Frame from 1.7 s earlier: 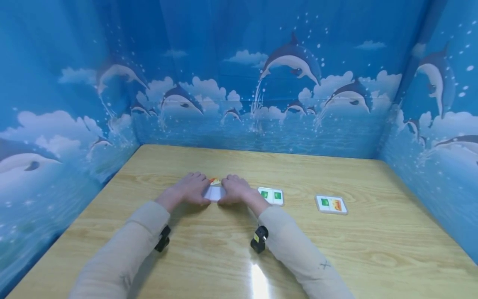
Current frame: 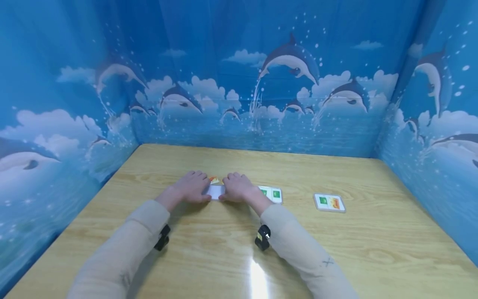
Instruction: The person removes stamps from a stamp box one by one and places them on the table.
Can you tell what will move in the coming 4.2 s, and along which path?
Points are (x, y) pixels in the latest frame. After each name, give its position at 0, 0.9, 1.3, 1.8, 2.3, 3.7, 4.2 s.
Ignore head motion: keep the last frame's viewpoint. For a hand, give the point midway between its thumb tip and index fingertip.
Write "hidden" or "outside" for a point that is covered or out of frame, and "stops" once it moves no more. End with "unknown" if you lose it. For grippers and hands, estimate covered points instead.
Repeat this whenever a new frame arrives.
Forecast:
left hand: (210, 191) (218, 186) (225, 186) (233, 193) (246, 196) (258, 195) (260, 195)
right hand: (220, 190) (235, 183) (242, 186) (255, 192) (269, 192) (273, 193) (273, 196)

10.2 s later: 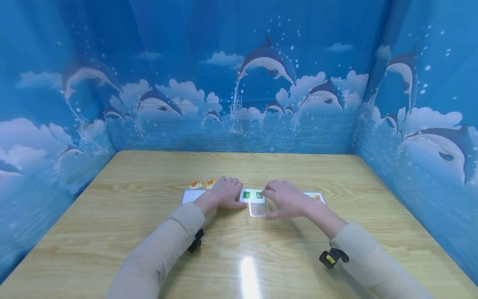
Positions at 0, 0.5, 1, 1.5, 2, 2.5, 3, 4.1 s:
clear plastic box lid: (263, 207) (256, 225) (254, 232) stops
right hand: (262, 206) (257, 226) (253, 231) (255, 232) (254, 233) (256, 221) (261, 192) (261, 181)

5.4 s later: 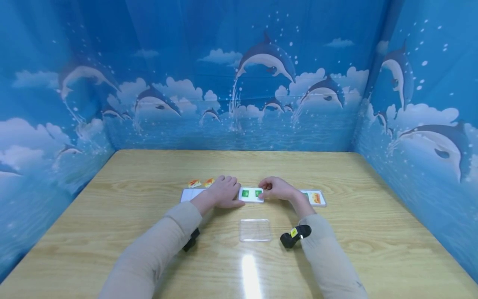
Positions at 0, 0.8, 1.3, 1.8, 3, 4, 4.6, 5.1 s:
green stamp: (258, 194) (259, 192) (259, 192) (259, 191) (259, 188) (258, 179) stops
right hand: (258, 192) (258, 192) (258, 192) (258, 191) (262, 187) (262, 178) stops

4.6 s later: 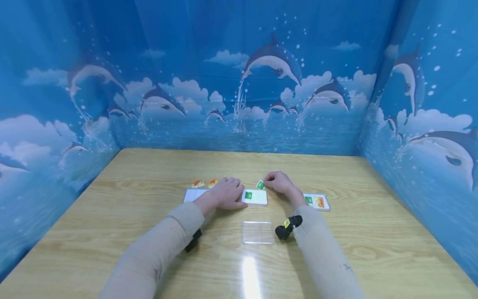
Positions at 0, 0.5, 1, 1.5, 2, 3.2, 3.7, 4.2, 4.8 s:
right hand: (264, 183) (264, 183) (264, 179) (259, 178) (251, 184) (249, 193) (250, 190) (252, 188) (254, 185)

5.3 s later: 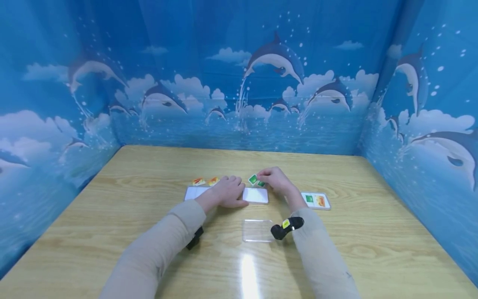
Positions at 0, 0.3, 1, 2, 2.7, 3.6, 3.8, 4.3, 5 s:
left hand: (244, 197) (244, 197) (244, 196) (245, 197) (243, 192) (234, 173) (234, 174) (242, 191) (250, 220)
right hand: (256, 178) (254, 175) (251, 178) (251, 181) (254, 174) (263, 171) (266, 177) (271, 192) (269, 219)

